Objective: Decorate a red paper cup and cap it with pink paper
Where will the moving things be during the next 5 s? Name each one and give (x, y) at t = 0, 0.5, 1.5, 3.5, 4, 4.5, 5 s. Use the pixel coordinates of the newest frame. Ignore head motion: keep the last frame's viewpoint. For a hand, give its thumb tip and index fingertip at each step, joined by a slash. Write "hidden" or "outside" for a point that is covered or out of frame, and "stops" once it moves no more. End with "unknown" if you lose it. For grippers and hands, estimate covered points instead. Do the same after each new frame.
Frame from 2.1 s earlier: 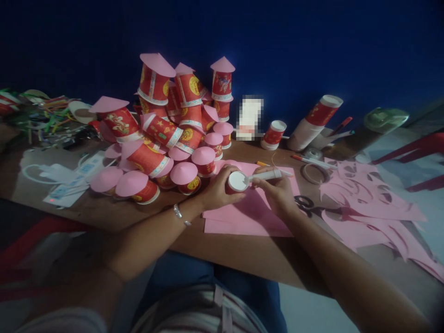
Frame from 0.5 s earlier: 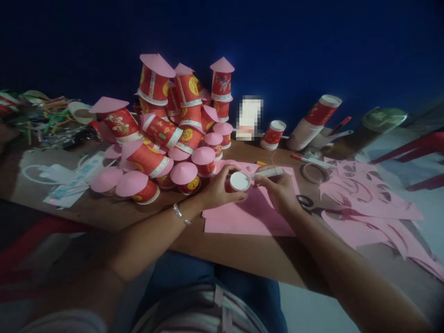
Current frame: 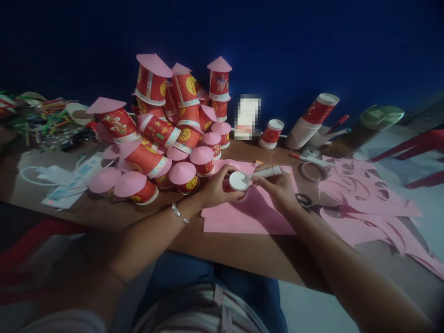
right hand: (251, 179)/(256, 177) (250, 177)/(254, 178) (251, 177)/(255, 177) (255, 171)/(259, 171) (255, 169)/(259, 172) (258, 170)/(262, 169) (259, 171)/(261, 169)

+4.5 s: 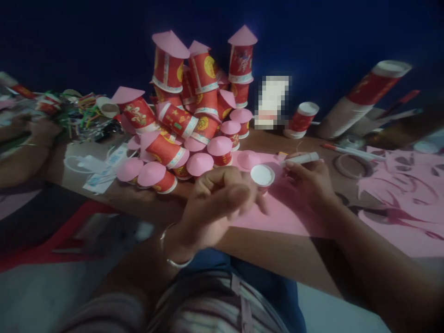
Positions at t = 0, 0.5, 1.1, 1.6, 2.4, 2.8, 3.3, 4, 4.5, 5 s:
white glue tube: (302, 159) (302, 159) (301, 160) (301, 162) (300, 162) (300, 163) (298, 163) (300, 162) (295, 166) (295, 166)
right hand: (284, 162)/(289, 161) (286, 163)/(289, 160) (284, 165)/(288, 165) (282, 168)/(287, 168) (282, 168)/(286, 167) (281, 169)/(286, 167) (280, 168)/(285, 167) (284, 166)/(293, 160) (282, 170)/(290, 167) (280, 170)/(287, 167)

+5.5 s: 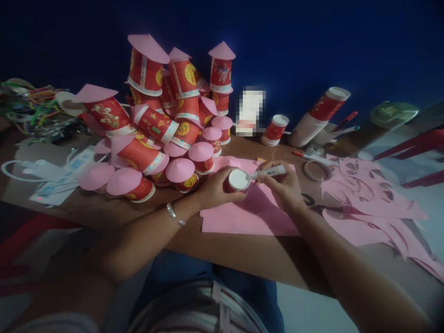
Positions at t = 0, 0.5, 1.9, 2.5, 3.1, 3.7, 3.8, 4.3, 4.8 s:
red paper cup: (237, 182) (237, 182) (240, 188) stops
white glue tube: (269, 172) (268, 172) (264, 166) (250, 166) (241, 169) (240, 170) (242, 170) (241, 168) (261, 158)
left hand: (246, 196)/(241, 176) (246, 196)/(241, 176) (246, 207)/(246, 174) (239, 172)/(238, 161) (241, 172)/(237, 168) (241, 174)/(237, 168) (241, 175)/(239, 167) (239, 171)/(236, 169) (229, 175)/(237, 167)
right hand: (257, 174)/(263, 172) (256, 175)/(262, 172) (264, 166)/(264, 163) (251, 170)/(246, 162) (246, 175)/(246, 168) (247, 175)/(246, 171) (247, 175)/(246, 170) (252, 173)/(252, 170) (268, 164)/(267, 163)

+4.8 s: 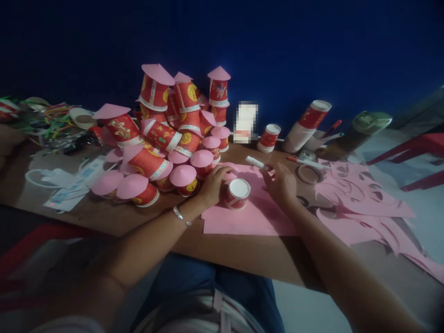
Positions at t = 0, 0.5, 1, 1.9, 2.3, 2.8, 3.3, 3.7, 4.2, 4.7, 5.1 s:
white glue tube: (257, 163) (249, 167) (251, 166) (261, 157) (255, 157) (246, 160) (250, 161) (261, 164) (262, 155) stops
left hand: (228, 180)/(235, 172) (230, 180)/(233, 174) (231, 182)/(232, 175) (251, 170)/(247, 168) (238, 158)/(236, 160) (240, 161)/(233, 163) (241, 161)/(238, 158) (239, 166)/(236, 165) (240, 173)/(237, 173) stops
right hand: (263, 169)/(263, 168) (258, 169)/(256, 167) (260, 168)/(257, 164) (254, 164)/(253, 162) (256, 165)/(256, 165) (255, 169)/(253, 168) (253, 169)/(253, 170) (265, 166)/(263, 164) (268, 148)/(258, 136) (259, 123)/(248, 115) (262, 119)/(252, 114)

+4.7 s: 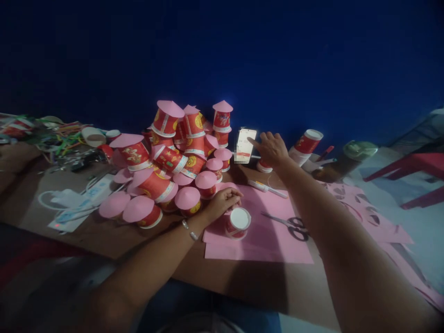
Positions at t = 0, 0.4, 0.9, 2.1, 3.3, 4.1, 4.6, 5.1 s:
pink paper cone: (231, 190) (231, 190) (231, 190) (240, 187) (234, 187) (241, 188) (248, 193) (246, 219)
left hand: (242, 198)/(241, 197) (243, 198)/(242, 197) (244, 202)/(238, 206) (243, 197)/(234, 206) (244, 198)/(236, 206) (236, 190)/(229, 197) (238, 189)/(225, 198) (238, 213)/(220, 219)
right hand: (260, 147)/(249, 139) (262, 144)/(253, 138) (250, 184)/(251, 185) (240, 191)/(238, 175) (239, 186)/(234, 177) (257, 189)/(249, 179) (258, 188)/(260, 197) (256, 219)/(263, 231)

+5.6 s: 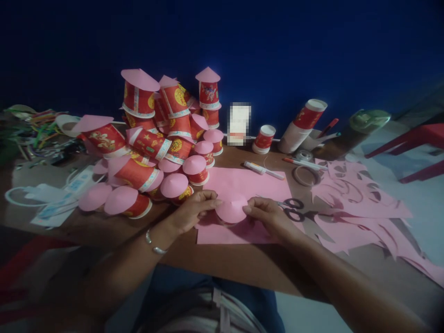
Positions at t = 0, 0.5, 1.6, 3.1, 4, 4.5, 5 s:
left hand: (224, 202)/(210, 206) (223, 202)/(210, 206) (223, 202)/(211, 206) (229, 215)/(231, 191) (225, 210)/(226, 188) (223, 194)/(226, 187) (224, 191)/(227, 188)
right hand: (242, 208)/(251, 219) (243, 208)/(248, 215) (242, 209)/(247, 217) (236, 215)/(241, 185) (235, 214)/(244, 182) (232, 215)/(241, 182) (232, 215)/(239, 184)

